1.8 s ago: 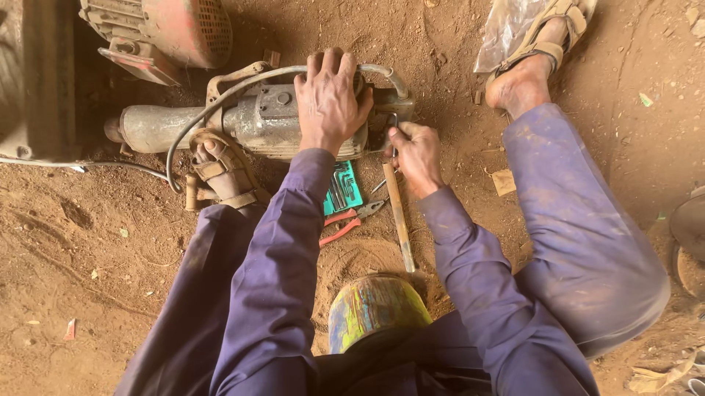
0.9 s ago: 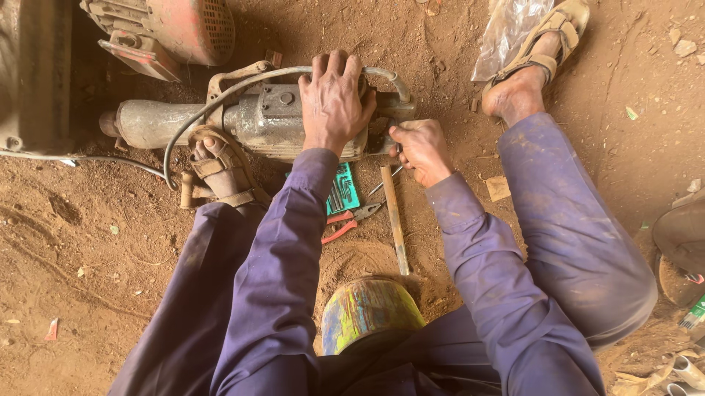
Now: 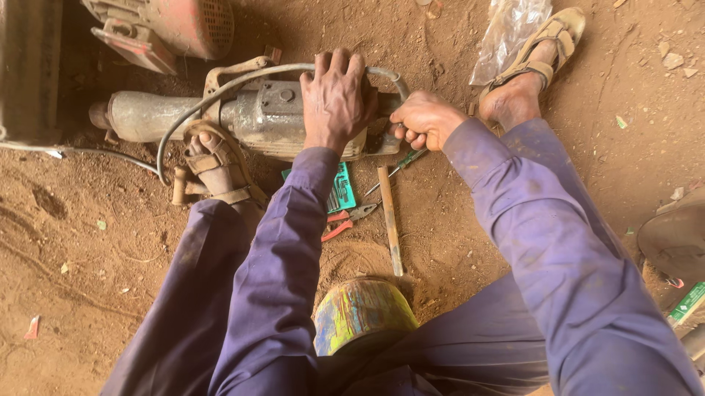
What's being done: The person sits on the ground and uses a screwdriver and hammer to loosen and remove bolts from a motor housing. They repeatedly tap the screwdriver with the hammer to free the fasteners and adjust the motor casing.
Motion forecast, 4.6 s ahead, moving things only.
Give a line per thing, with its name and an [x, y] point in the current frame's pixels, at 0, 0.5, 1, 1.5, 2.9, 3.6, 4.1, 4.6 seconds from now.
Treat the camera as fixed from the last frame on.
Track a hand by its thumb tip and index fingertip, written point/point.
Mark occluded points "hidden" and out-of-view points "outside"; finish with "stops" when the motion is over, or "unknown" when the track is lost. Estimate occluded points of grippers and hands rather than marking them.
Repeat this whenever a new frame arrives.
small dark L-shaped hex key: [390, 119] hidden hidden hidden [391, 118] [392, 118] [393, 114] [405, 113]
left hand: [366, 84]/[356, 68] [365, 92]/[355, 66] [368, 91]/[357, 65] [369, 90]/[352, 70] [349, 109]/[358, 46] [344, 109]/[348, 50] [349, 93]/[352, 57] [420, 116]/[403, 120]
right hand: [395, 117]/[398, 123] [388, 135]/[390, 145] [392, 125]/[392, 130] [390, 127]/[397, 127] [400, 115]/[394, 117] [393, 114]/[390, 115] [393, 110]/[389, 115] [403, 117]/[404, 116]

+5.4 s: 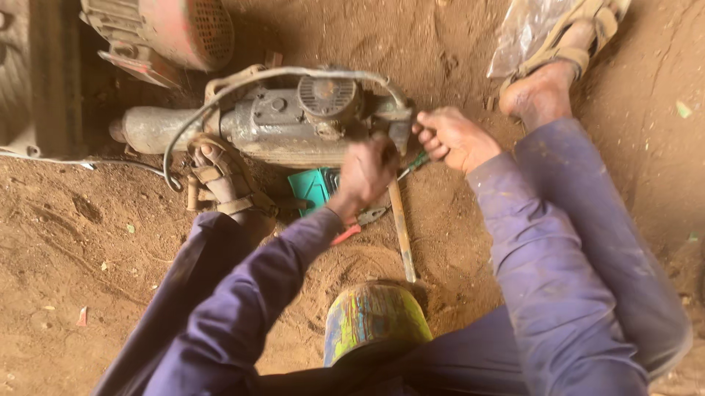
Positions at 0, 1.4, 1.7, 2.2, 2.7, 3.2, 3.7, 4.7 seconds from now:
left hand: [393, 148]/[390, 152] [327, 64]/[321, 72] stops
right hand: [421, 116]/[420, 129] [419, 123]/[418, 126] [413, 127]/[428, 129] [420, 112]/[421, 130] [417, 119]/[424, 121] [430, 108]/[420, 127] [421, 139]/[427, 149] [420, 119]/[421, 127]

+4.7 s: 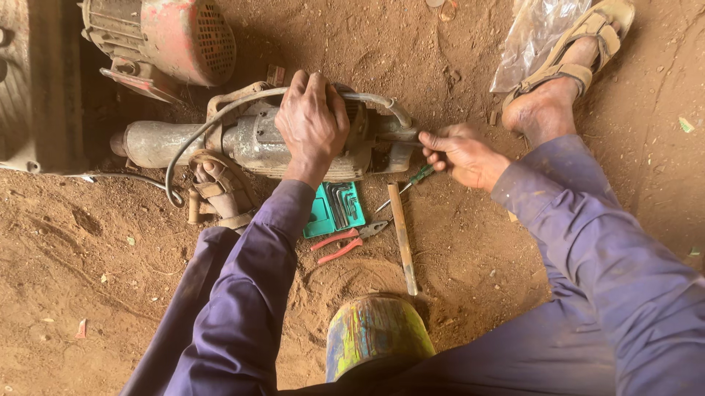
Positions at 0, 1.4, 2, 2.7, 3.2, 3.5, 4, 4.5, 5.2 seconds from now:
right hand: [423, 137]/[424, 145] [423, 141]/[423, 142] [420, 146]/[421, 150] [420, 140]/[421, 143] [421, 142]/[419, 144] [416, 141]/[414, 140] [414, 144]/[416, 147] [423, 134]/[422, 138] [420, 146]/[420, 162]

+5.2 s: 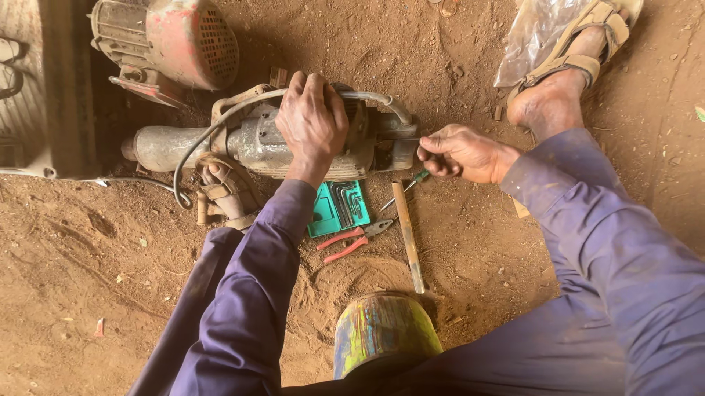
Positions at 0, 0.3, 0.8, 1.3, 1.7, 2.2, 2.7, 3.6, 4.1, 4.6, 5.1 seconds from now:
right hand: [423, 142]/[423, 158] [426, 139]/[441, 149] [432, 127]/[434, 141] [423, 129]/[429, 142] [425, 145]/[432, 136] [424, 137]/[424, 156] [420, 138]/[437, 138] [427, 129]/[428, 148] [418, 136]/[432, 137] [429, 136]/[424, 155] [416, 138]/[426, 135]

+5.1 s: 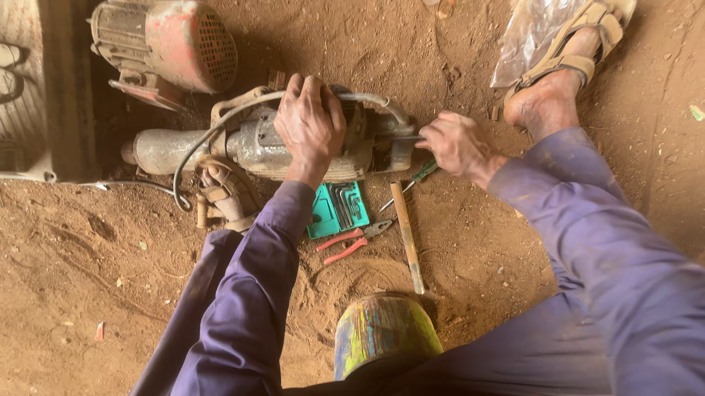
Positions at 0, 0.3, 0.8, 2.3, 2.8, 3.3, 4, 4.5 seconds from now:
small dark L-shaped hex key: [408, 137] [410, 140] [409, 139] [412, 138] [412, 133] [427, 122] [413, 129] [411, 133]
left hand: [326, 89]/[320, 94] [326, 90]/[320, 95] [325, 90]/[321, 95] [326, 90]/[320, 95] [333, 94]/[321, 83] [333, 83]/[325, 88] [339, 83]/[323, 67] [326, 81]/[320, 90]
right hand: [415, 138]/[424, 135] [418, 144]/[428, 144] [426, 127]/[428, 150] [423, 151]/[428, 154] [422, 138]/[431, 143] [441, 114]/[441, 130] [426, 141]/[429, 124] [417, 144]/[424, 153]

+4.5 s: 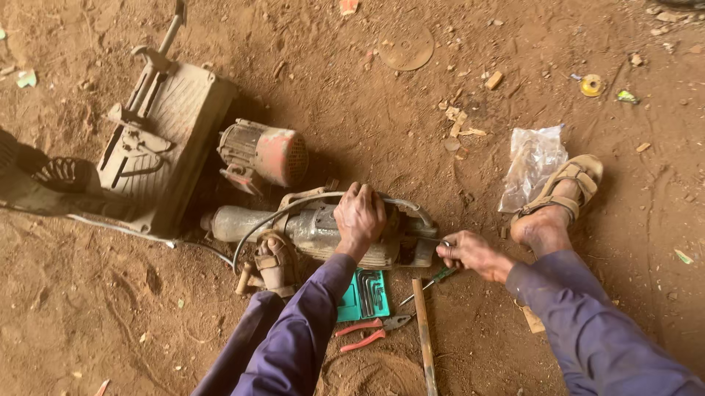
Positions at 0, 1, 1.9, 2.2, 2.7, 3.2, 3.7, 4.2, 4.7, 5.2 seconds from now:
right hand: [437, 250]/[443, 259] [445, 240]/[443, 252] [443, 248]/[440, 258] [442, 248]/[445, 248] [443, 256]/[454, 262] [436, 247]/[436, 252] [435, 246]/[436, 251] [432, 241]/[446, 245] [446, 239]/[446, 256] [442, 249]/[446, 241]

